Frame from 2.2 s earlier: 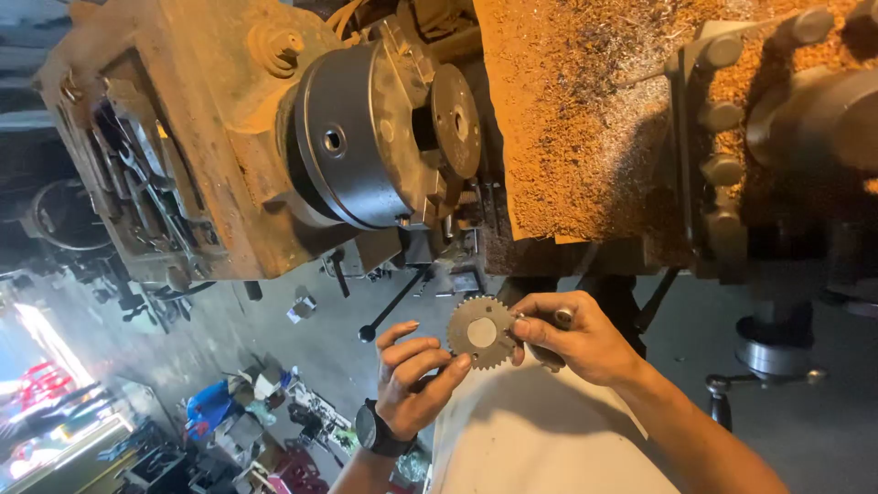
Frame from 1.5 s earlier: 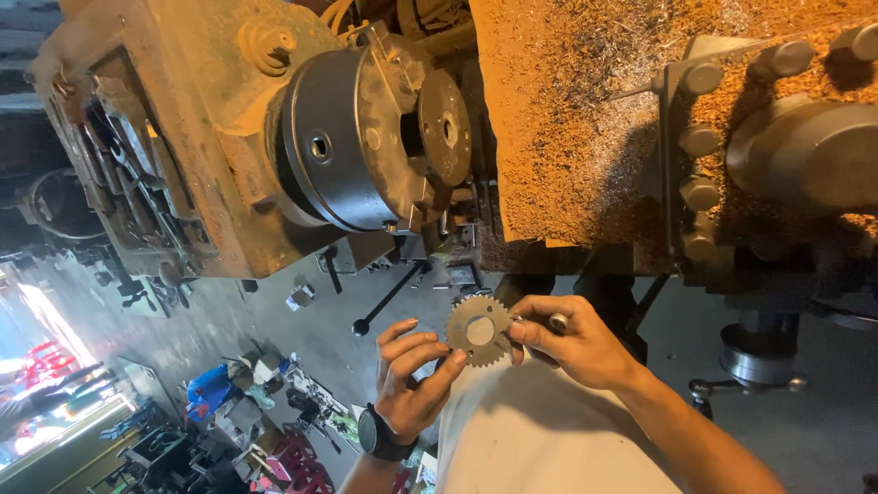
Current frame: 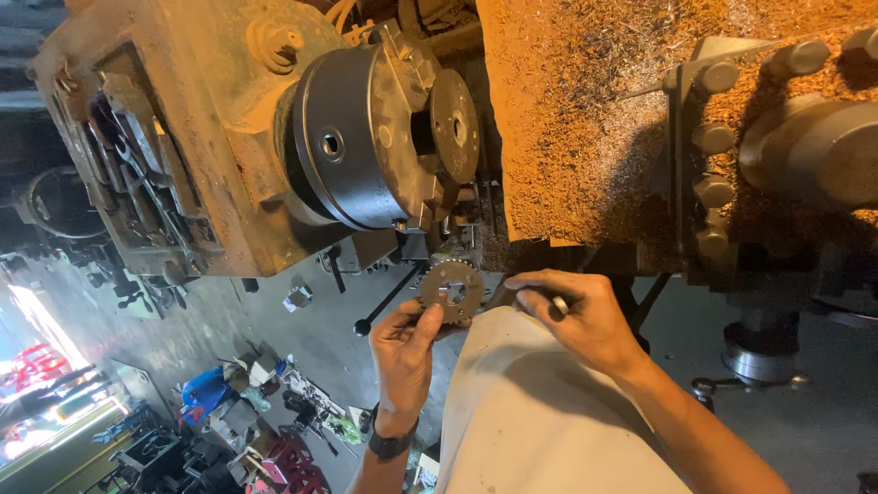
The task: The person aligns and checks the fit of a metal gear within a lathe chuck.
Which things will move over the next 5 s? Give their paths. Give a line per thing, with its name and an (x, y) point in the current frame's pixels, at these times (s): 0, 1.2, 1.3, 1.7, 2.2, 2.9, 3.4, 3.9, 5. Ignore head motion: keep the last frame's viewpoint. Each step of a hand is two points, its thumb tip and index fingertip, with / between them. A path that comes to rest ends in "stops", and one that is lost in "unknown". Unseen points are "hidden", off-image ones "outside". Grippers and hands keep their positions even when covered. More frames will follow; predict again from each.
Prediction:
small toothed metal gear: (451, 292) (473, 168) (464, 167) (463, 158) (454, 166) (462, 163) (465, 160) (457, 160) (457, 157)
slim pen-like metal tool: (553, 301) (529, 178) (520, 179) (499, 177) (493, 184) (505, 181) (513, 171) (497, 166) (496, 164)
left hand: (435, 311)/(444, 302) (449, 208)/(472, 167) (449, 205)/(473, 165) (451, 207)/(466, 170) (453, 210)/(465, 172) (454, 210)/(469, 176) (455, 206)/(471, 175) (461, 207)/(468, 180) (448, 195)/(453, 164)
right hand: (520, 299)/(511, 283) (506, 168)/(496, 174) (494, 165)/(485, 171) (469, 169)/(472, 174) (465, 185)/(464, 178) (476, 178)/(477, 168) (485, 173)/(482, 160) (469, 163)/(463, 152) (467, 165)/(462, 160)

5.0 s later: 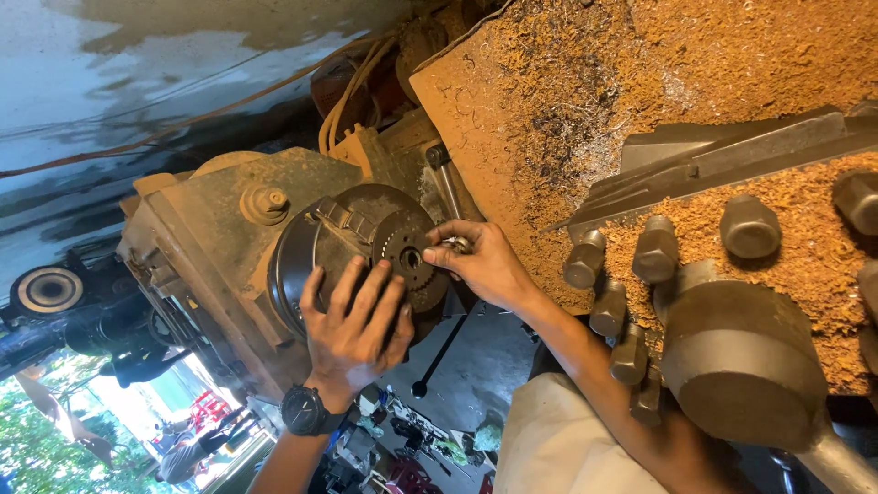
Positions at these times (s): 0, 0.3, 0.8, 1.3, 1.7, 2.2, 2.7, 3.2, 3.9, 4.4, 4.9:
small toothed metal gear: (410, 258) (410, 247) (405, 250) (404, 244) (404, 245) (409, 247) (424, 286) (433, 314) (427, 316) (433, 307) (412, 265)
slim pen-like metal tool: (457, 244) (463, 252) (451, 259) (459, 252) (451, 252) (462, 243) (486, 261) (482, 265) (497, 307) (486, 281) (466, 260)
left hand: (401, 305)/(398, 279) (390, 280)/(393, 237) (408, 281)/(402, 225) (400, 275)/(393, 225) (403, 279)/(396, 206) (408, 280)/(397, 201) (424, 331)/(410, 253) (445, 353)/(422, 271) (465, 348)/(399, 293) (437, 347)/(419, 270) (415, 306)/(397, 232)
right hand: (427, 255)/(425, 246) (432, 254)/(434, 260) (419, 263)/(437, 262) (426, 267)/(427, 230) (418, 281)/(417, 227) (434, 259)/(430, 225) (455, 273)/(444, 251) (449, 283)/(442, 269) (463, 318)/(461, 317) (463, 300)/(466, 299) (436, 283)/(434, 249)

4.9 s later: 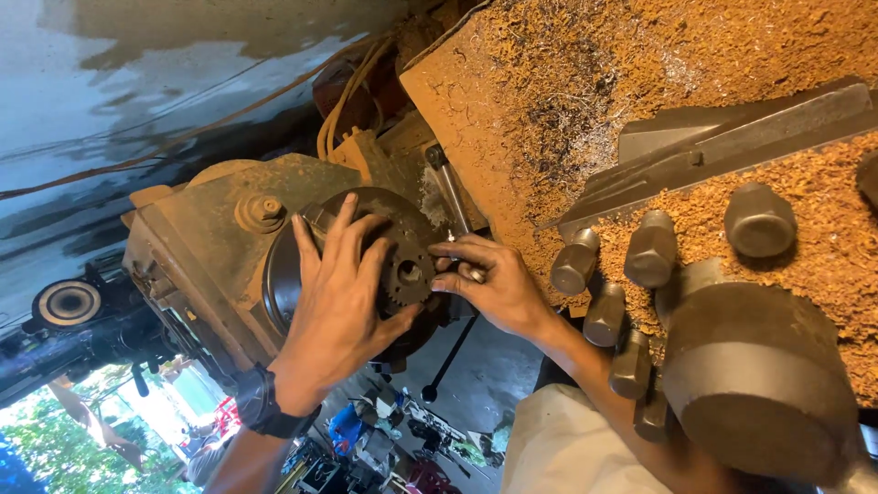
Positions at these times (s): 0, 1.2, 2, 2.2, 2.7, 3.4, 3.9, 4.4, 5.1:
small toothed metal gear: (407, 270) (410, 272) (404, 269) (403, 266) (403, 266) (403, 267) (401, 278) (402, 282) (450, 275)
slim pen-like metal tool: (464, 263) (456, 265) (454, 277) (456, 276) (458, 277) (456, 265) (452, 274) (449, 278) (489, 268)
left hand: (410, 312)/(389, 238) (418, 307)/(391, 248) (397, 306)/(387, 241) (390, 300)/(385, 240) (398, 304)/(381, 239) (398, 304)/(379, 238) (396, 314)/(378, 253) (394, 316)/(376, 260) (365, 293)/(372, 269)
right hand: (433, 288)/(431, 252) (427, 287)/(425, 250) (422, 303)/(424, 260) (423, 301)/(428, 264) (424, 296)/(428, 263) (423, 302)/(422, 240) (417, 315)/(415, 258) (411, 321)/(418, 259) (454, 314)/(463, 252)

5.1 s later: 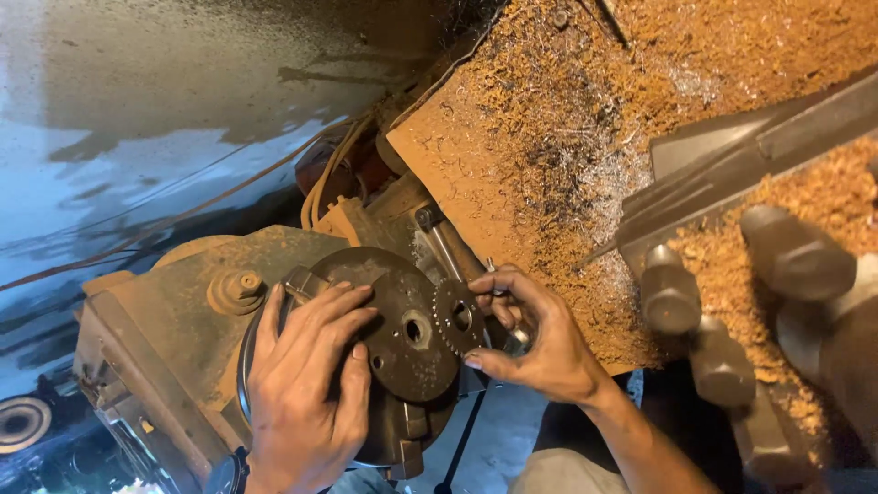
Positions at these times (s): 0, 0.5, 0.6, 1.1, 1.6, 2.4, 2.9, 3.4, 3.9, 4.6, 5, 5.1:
small toothed metal gear: (460, 317) (457, 319) (455, 322) (422, 344) (414, 358) (414, 365) (416, 366) stops
slim pen-like metal tool: (506, 305) (500, 312) (500, 313) (476, 328) (475, 335) (481, 345) (488, 351) (491, 358) stops
left hand: (358, 345)/(368, 313) (357, 350)/(361, 326) (358, 356)/(358, 325) (381, 378)/(370, 334) (371, 382)/(376, 354) (384, 383)/(380, 366) (381, 380)/(378, 364) (381, 382)/(377, 368) (377, 389)/(372, 372) stops
right hand: (470, 365)/(472, 288) (466, 367)/(466, 295) (464, 369)/(464, 298) (439, 387)/(442, 313) (434, 399)/(432, 317) (432, 408)/(437, 320) (434, 407)/(446, 323) (435, 406)/(446, 326) (434, 410)/(449, 328) stops

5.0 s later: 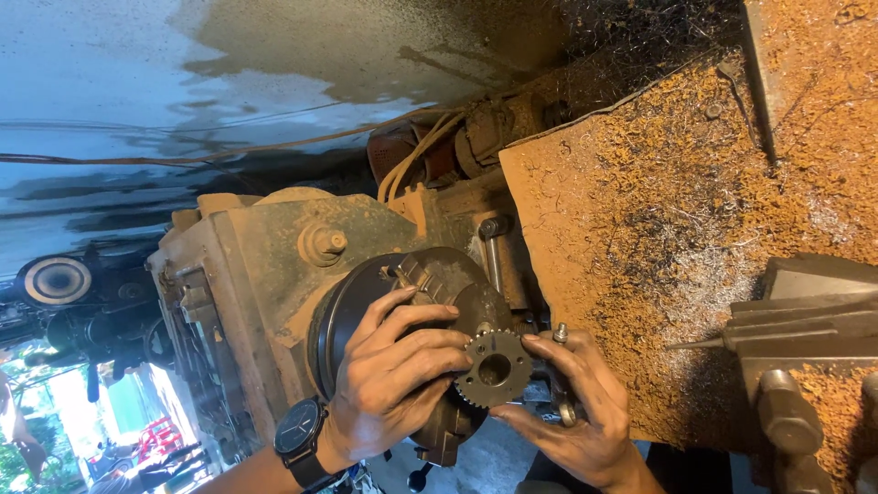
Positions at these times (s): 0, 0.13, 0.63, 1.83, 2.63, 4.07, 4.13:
small toothed metal gear: (494, 369) (493, 369) (492, 365) (504, 314) (491, 312) (494, 326) (494, 325)
slim pen-like metal tool: (562, 377) (563, 378) (559, 369) (549, 385) (538, 330) stops
left hand: (457, 376)/(463, 361) (454, 375)/(463, 361) (458, 371)/(467, 355) (487, 326)/(519, 288) (484, 310)/(494, 281) (500, 365)/(488, 280) (501, 364)/(490, 280)
right hand: (493, 411)/(534, 338) (493, 412)/(533, 337) (491, 405)/(528, 334) (524, 323)/(512, 333) (495, 335)/(508, 304) (501, 339)/(504, 306) (501, 339)/(504, 305)

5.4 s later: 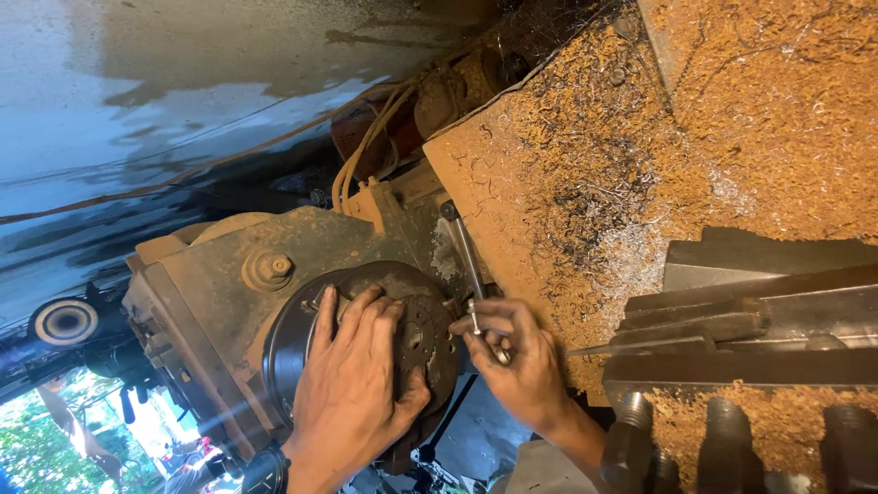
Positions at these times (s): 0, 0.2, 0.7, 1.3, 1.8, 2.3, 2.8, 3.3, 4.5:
small toothed metal gear: (417, 340) (415, 339) (415, 339) (411, 341) (409, 340) (407, 341) (416, 337) (418, 341) outside
slim pen-like metal tool: (487, 339) (487, 338) (455, 364) (446, 361) (427, 355) (486, 325) (478, 318) (480, 318) outside
left hand: (418, 373)/(394, 307) (419, 375)/(396, 305) (422, 378)/(400, 305) (418, 380)/(397, 305) (417, 375)/(394, 305) (415, 378)/(390, 307) (415, 377)/(389, 307) (413, 380)/(391, 308) outside
right hand: (472, 335)/(480, 305) (468, 335)/(466, 315) (444, 368)/(438, 349) (433, 367)/(435, 343) (417, 343)/(445, 350) (471, 313)/(465, 309) (439, 337)/(444, 314) (448, 329)/(453, 316) outside

